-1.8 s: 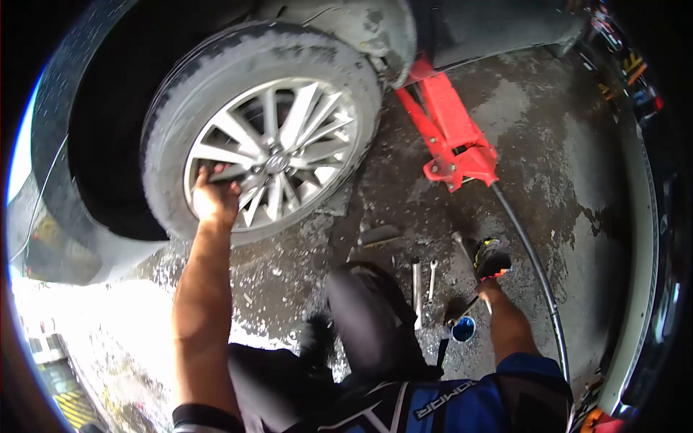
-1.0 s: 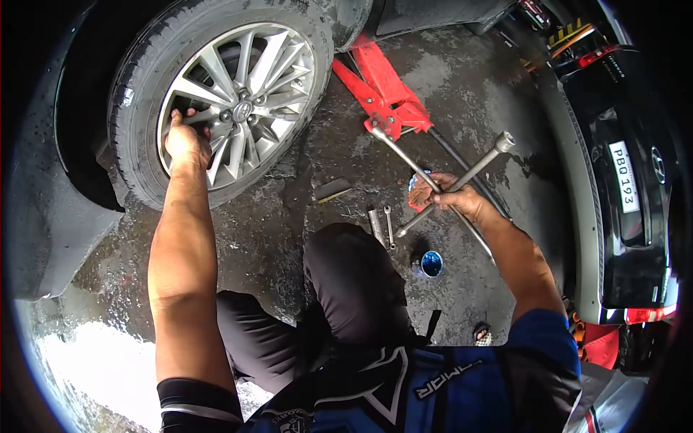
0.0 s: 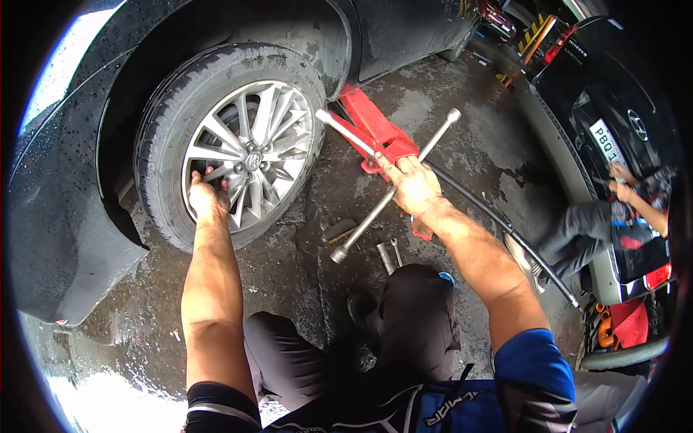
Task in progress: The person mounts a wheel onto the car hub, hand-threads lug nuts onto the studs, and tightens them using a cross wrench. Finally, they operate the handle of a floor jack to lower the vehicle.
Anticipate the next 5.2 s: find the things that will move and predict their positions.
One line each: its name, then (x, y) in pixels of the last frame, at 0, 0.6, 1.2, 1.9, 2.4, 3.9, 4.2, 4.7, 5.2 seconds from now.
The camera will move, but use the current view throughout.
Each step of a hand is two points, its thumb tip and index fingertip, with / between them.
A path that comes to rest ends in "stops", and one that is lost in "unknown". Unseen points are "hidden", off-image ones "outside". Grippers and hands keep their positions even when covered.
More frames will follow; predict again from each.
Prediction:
metal cross lug wrench: (401, 180) (394, 184) (339, 205) (358, 181) (343, 177) (309, 192) (325, 191) (316, 190) (312, 222)
left hand: (193, 171)/(198, 167) (195, 168)/(202, 167) (370, 247)/(369, 256) (283, 219)/(279, 218) (392, 250)/(386, 250) (346, 194)/(357, 205) (336, 187)/(348, 198) (323, 191)/(336, 199) (317, 224)/(333, 230)
right hand: (402, 183)/(379, 154) (392, 185)/(377, 162) (335, 209)/(314, 204) (353, 194)/(335, 152) (331, 175)/(363, 148) (331, 224)/(333, 238) (356, 173)/(359, 180) (341, 163)/(355, 146) (316, 184)/(318, 182)

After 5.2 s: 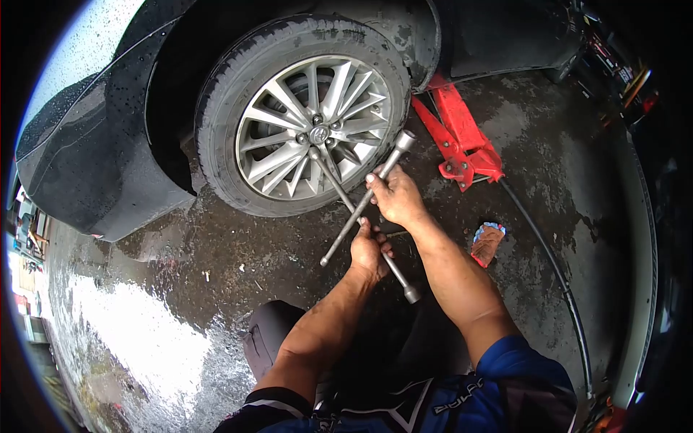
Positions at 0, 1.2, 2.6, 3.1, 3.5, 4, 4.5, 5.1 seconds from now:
metal cross lug wrench: (357, 213) (353, 212) (348, 206) (350, 209) (348, 213) (350, 211) (349, 202) (368, 214)
left hand: (365, 216)/(379, 227) (377, 229)/(398, 235) (355, 208)/(364, 209) (373, 225)/(380, 237) (374, 214)/(395, 213) (378, 235)/(393, 239) (361, 205)/(373, 219) (376, 213)/(388, 223)
right hand: (370, 174)/(376, 173) (307, 225)/(308, 199) (331, 194)/(347, 161) (371, 233)/(381, 232) (322, 216)/(313, 181) (308, 224)/(317, 217) (383, 199)/(391, 202) (387, 182)/(396, 182)

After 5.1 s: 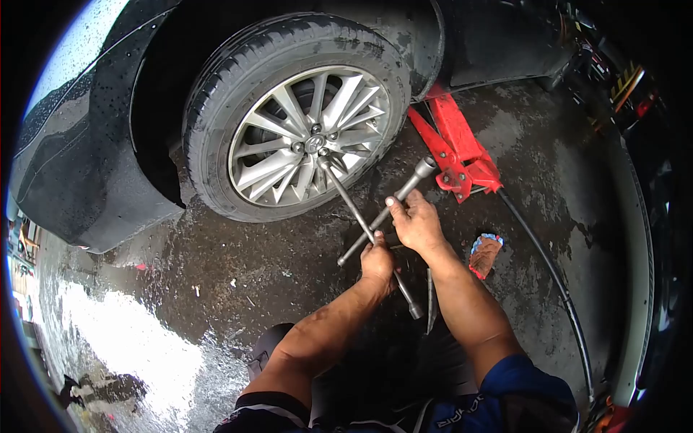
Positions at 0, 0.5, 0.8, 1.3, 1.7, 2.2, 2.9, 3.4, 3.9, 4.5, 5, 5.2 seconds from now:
metal cross lug wrench: (369, 231) (381, 229) (379, 219) (381, 206) (391, 212) (373, 212) (376, 208) (374, 204) (367, 215) (362, 199) (367, 194) (369, 190)
left hand: (377, 229)/(389, 239) (404, 245)/(418, 254) (398, 228)/(406, 244) (389, 206)/(416, 202) (377, 203)/(402, 200) (364, 206)/(384, 204) (393, 221)/(402, 237) (384, 205)/(394, 217) (381, 213)/(389, 221) (391, 199)/(400, 204) (401, 214)/(411, 231) (397, 197)/(410, 212)
right hand: (391, 197)/(399, 196) (341, 223)/(346, 214) (403, 248)/(412, 250) (366, 227)/(399, 176) (345, 225)/(375, 171) (351, 180)/(379, 159) (402, 256)/(405, 255) (406, 223)/(410, 228) (402, 208)/(423, 182) (335, 194)/(350, 177) (417, 221)/(410, 228) (424, 228)/(404, 225)

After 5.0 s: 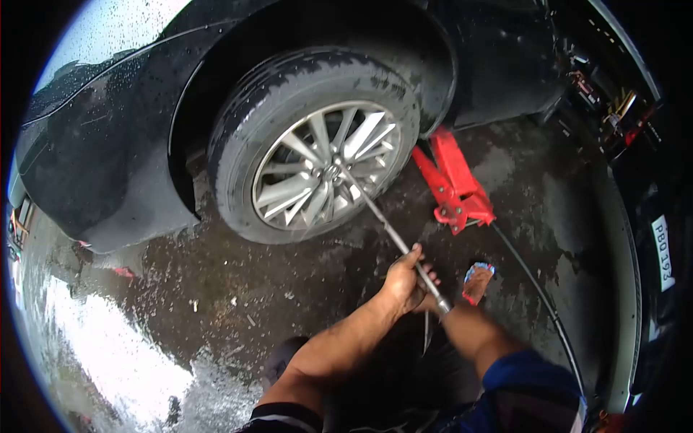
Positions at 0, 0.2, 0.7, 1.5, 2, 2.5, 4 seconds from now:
metal cross lug wrench: (384, 222) (388, 219) (392, 218) (385, 241) (364, 240) (364, 242) (367, 233)
left hand: (414, 240)/(422, 256) (412, 226)/(422, 240) (397, 212)/(410, 224) (404, 230)/(415, 231) (393, 241)/(399, 241) (401, 258)/(413, 274) (407, 266)/(413, 275)
right hand: (420, 249)/(414, 256) (428, 256)/(411, 252) (421, 250)/(424, 251) (360, 246)/(366, 214) (345, 245)/(352, 232) (361, 229)/(372, 223) (363, 233)/(372, 226)

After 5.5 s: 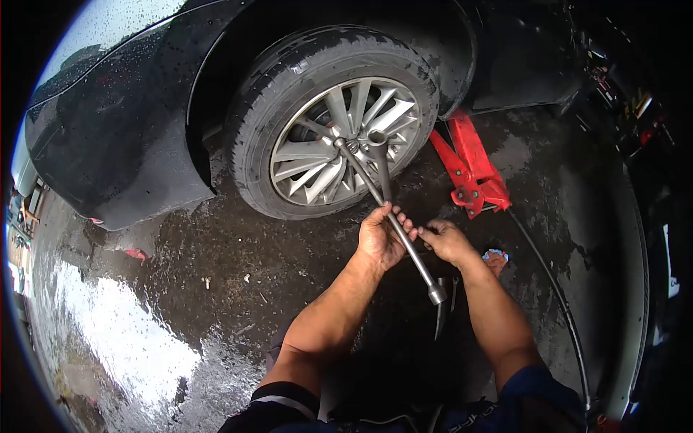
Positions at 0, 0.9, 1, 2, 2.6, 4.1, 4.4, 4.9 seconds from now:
metal cross lug wrench: (388, 208) (415, 212) (413, 211) (427, 205) (424, 200) (415, 200) (409, 209) (418, 204)
left hand: (388, 198)/(397, 208) (421, 210)/(430, 217) (418, 210)/(429, 214) (429, 204)/(438, 216) (441, 229)/(460, 230) (430, 202)/(438, 216) (427, 216)/(433, 225) (436, 214)/(441, 226)
right hand: (418, 228)/(425, 232) (420, 187)/(432, 184) (411, 190)/(422, 186) (444, 241)/(454, 257) (439, 204)/(472, 168) (432, 220)/(432, 228) (442, 183)/(445, 183) (433, 156)/(438, 154)

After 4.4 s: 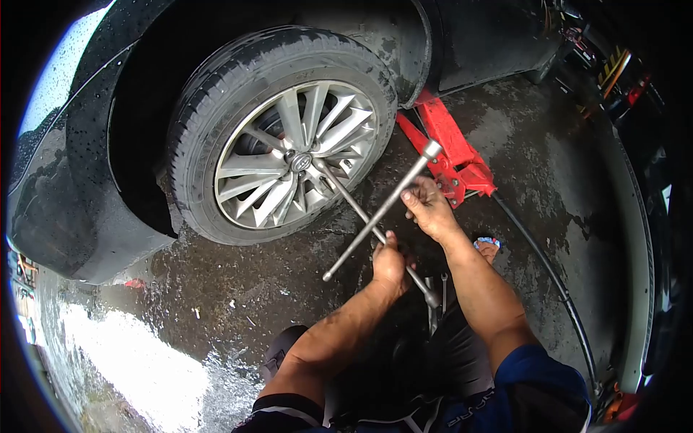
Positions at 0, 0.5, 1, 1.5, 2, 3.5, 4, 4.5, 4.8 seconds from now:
metal cross lug wrench: (370, 224) (371, 226) (365, 220) (362, 212) (375, 235) (368, 236) (358, 227) (361, 215) (351, 216)
left hand: (392, 228)/(401, 237) (398, 229)/(406, 242) (393, 223)/(402, 231) (389, 214)/(399, 223) (399, 238)/(405, 248) (395, 237)/(403, 246) (396, 231)/(416, 232) (374, 211)/(383, 225) (372, 212)/(374, 224)
right hand: (403, 191)/(410, 186) (377, 171)/(386, 166) (322, 184)/(336, 172) (331, 148)/(339, 155) (402, 141)/(394, 157) (346, 174)/(347, 186) (300, 261)/(285, 243) (369, 304)/(373, 294) (400, 210)/(404, 213)

